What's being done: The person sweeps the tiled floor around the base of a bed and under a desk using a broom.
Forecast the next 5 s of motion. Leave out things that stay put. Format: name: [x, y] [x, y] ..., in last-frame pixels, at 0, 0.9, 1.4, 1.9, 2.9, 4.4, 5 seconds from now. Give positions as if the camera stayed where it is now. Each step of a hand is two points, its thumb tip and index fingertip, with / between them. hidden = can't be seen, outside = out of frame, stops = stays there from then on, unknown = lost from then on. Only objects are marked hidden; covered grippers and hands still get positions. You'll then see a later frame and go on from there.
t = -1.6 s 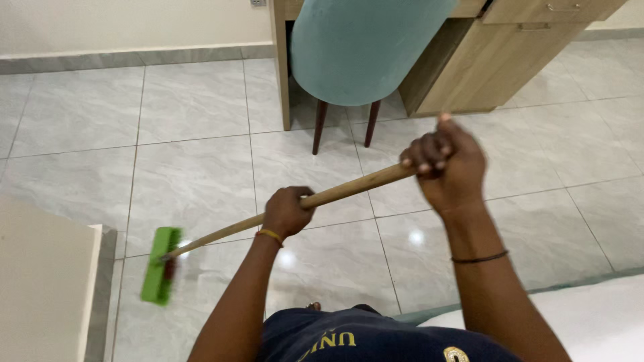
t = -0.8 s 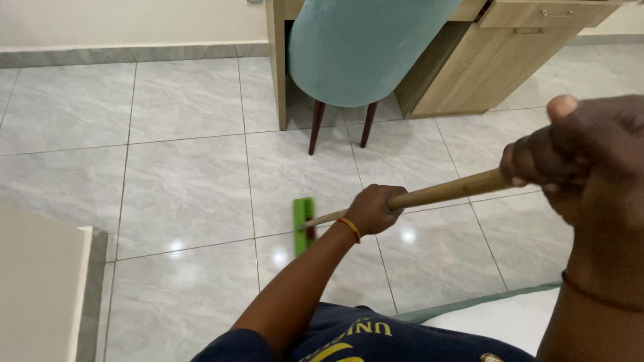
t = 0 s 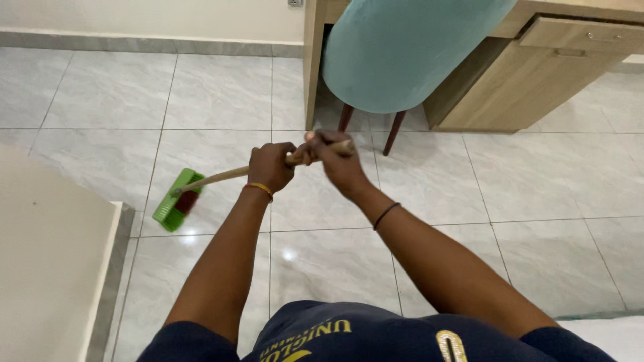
green broom with wooden handle: [233, 173] [409, 207] [246, 155] [266, 191] [266, 179] [256, 189] [338, 220]
left hand: [296, 163]/[300, 160] [416, 213]/[420, 204] [311, 153]/[310, 146] [322, 193]/[323, 184] [316, 188]/[322, 181] [321, 196]/[320, 193] [392, 217]/[399, 215]
right hand: [307, 136]/[304, 153] [474, 180]/[471, 201] [312, 141]/[310, 156] [376, 182]/[375, 197] [366, 183]/[357, 212] [323, 196]/[323, 192] [482, 245]/[494, 255]

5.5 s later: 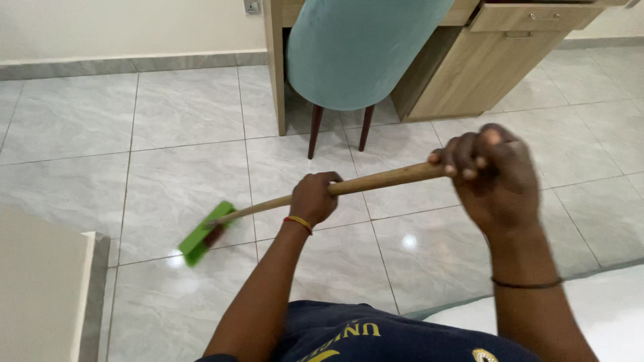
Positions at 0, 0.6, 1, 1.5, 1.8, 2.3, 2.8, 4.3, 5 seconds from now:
green broom with wooden handle: [274, 203] [255, 230] [363, 224] [307, 226] [225, 248] [310, 223] [382, 185] [389, 189] [233, 217]
left hand: [335, 191]/[341, 185] [315, 214]/[319, 211] [419, 219]/[425, 218] [379, 205]/[383, 201] [282, 231]/[285, 230] [374, 199]/[380, 198] [387, 195]/[386, 193] [405, 204]/[399, 202] [296, 208]/[296, 204]
right hand: [494, 129]/[486, 169] [406, 157]/[411, 189] [470, 153]/[475, 202] [554, 96]/[535, 156] [355, 176]/[359, 197] [494, 99]/[511, 156] [452, 109]/[452, 165] [480, 93]/[497, 147] [356, 169]/[363, 190]

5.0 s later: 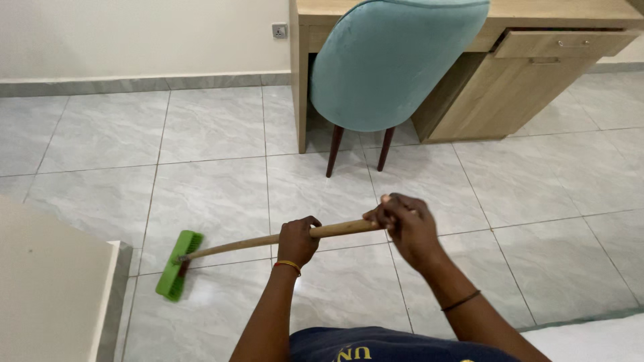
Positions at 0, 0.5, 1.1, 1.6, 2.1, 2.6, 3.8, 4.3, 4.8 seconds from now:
green broom with wooden handle: [260, 241] [398, 231] [242, 206] [284, 231] [350, 237] [254, 231] [263, 200] [267, 217] [355, 193]
left hand: [320, 231]/[319, 227] [404, 237]/[406, 230] [295, 208]/[298, 196] [339, 219]/[342, 215] [413, 239]/[414, 236] [306, 224]/[308, 220] [318, 199]/[321, 192] [320, 215]/[328, 211] [401, 206]/[411, 199]
right hand: [385, 198]/[393, 220] [484, 186]/[490, 230] [357, 182]/[358, 205] [459, 155]/[471, 190] [552, 153]/[560, 209] [366, 189]/[372, 217] [410, 152]/[408, 184] [399, 171]/[397, 197] [422, 199]/[438, 232]

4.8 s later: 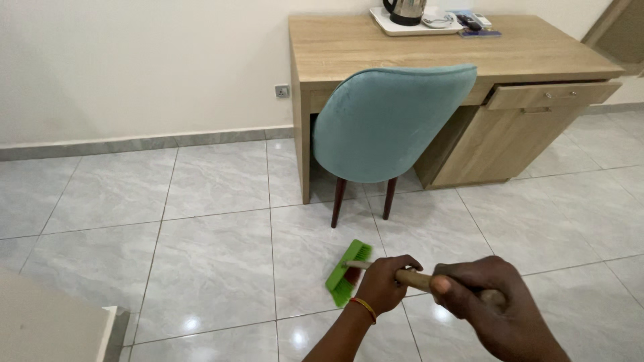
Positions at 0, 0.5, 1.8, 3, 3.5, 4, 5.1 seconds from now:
green broom with wooden handle: [364, 265] [278, 303] [302, 314] [341, 336] outside [425, 320] [277, 334]
left hand: [412, 274]/[422, 267] [337, 290]/[343, 285] [374, 288]/[376, 281] [408, 298]/[417, 290] [299, 336]/[304, 332] [426, 305]/[428, 302] [338, 304]/[342, 299]
right hand: [438, 282]/[458, 316] [426, 248]/[438, 281] [511, 250]/[520, 293] [602, 301]/[597, 338] [387, 278]/[396, 312] [480, 299]/[479, 338] [451, 266]/[475, 309]

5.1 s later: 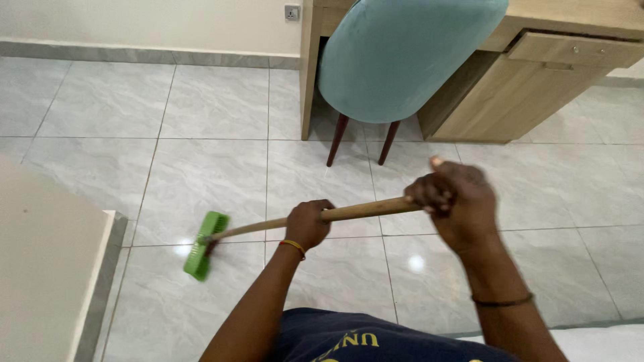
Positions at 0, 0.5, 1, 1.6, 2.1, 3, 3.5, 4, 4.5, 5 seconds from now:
green broom with wooden handle: [270, 224] [412, 225] [284, 225] [306, 234] [347, 236] [324, 236] [406, 233] [247, 262] [395, 233] [322, 242]
left hand: [329, 215]/[333, 212] [400, 235]/[406, 227] [350, 210]/[356, 207] [368, 218]/[374, 213] [413, 224]/[417, 223] [380, 225]/[387, 221] [413, 248]/[412, 237] [311, 264]/[309, 258] [400, 236]/[404, 232] [394, 234]/[393, 227]
right hand: [439, 160]/[454, 198] [380, 220]/[391, 242] [488, 143]/[480, 172] [539, 127]/[538, 184] [552, 155]/[558, 216] [502, 159]/[503, 216] [467, 208]/[456, 233] [393, 228]/[400, 256] [434, 201]/[450, 247] [595, 157]/[559, 208]

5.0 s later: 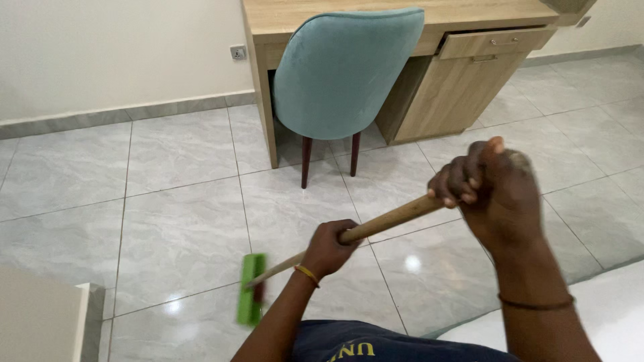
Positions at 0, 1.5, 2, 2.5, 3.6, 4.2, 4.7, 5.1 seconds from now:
green broom with wooden handle: [291, 262] [251, 277] [310, 279] [456, 283] [405, 271] [303, 326] [325, 331] [377, 311]
left hand: [362, 239]/[360, 233] [318, 267]/[317, 262] [365, 266]/[369, 263] [437, 288]/[441, 278] [398, 281]/[400, 271] [350, 285]/[347, 282] [360, 293]/[363, 288] [360, 277]/[365, 277]
right hand: [500, 141]/[485, 190] [421, 217]/[421, 233] [495, 191]/[508, 236] [566, 294]/[564, 328] [421, 309]/[431, 334] [434, 223]/[442, 253] [464, 241]/[479, 278] [389, 329]/[411, 350]

